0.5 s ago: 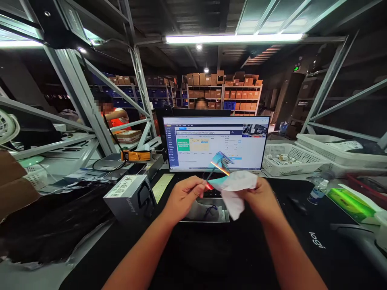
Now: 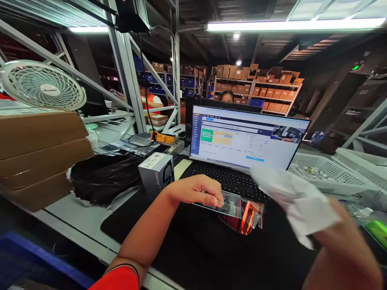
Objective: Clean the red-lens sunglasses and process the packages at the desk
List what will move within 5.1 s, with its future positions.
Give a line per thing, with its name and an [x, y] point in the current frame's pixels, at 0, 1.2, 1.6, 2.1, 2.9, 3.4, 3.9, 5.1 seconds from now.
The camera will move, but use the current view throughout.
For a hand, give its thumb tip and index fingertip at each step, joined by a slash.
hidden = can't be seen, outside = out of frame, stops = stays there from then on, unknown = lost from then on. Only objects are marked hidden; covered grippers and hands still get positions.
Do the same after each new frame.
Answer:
red-lens sunglasses: [238, 213] [243, 176] [252, 192] [252, 195] [251, 192] [245, 176] [249, 183] [231, 204]
white cleaning wipe: [296, 201] [255, 192] [272, 179] [272, 180] [274, 182] [252, 195] [268, 184] [252, 211]
left hand: [221, 205]/[219, 213] [240, 197]/[240, 188] [240, 198]/[250, 193] [239, 198]/[248, 197] [237, 196]/[245, 196] [232, 193]/[236, 189] [219, 185]/[227, 172] [224, 192]/[233, 188]
right hand: [295, 218]/[307, 215] [231, 192]/[253, 207] [271, 177]/[272, 179] unknown

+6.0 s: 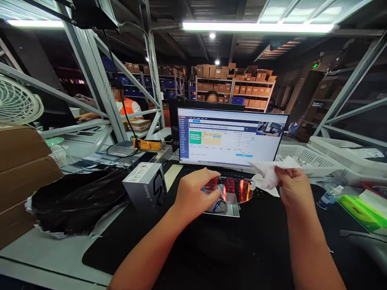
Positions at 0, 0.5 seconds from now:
red-lens sunglasses: [232, 190] [223, 171]
white cleaning wipe: [271, 175] [248, 185]
left hand: [215, 184]/[221, 178] [207, 177]/[208, 173]
right hand: [274, 166]/[282, 172] [239, 187]/[238, 184]

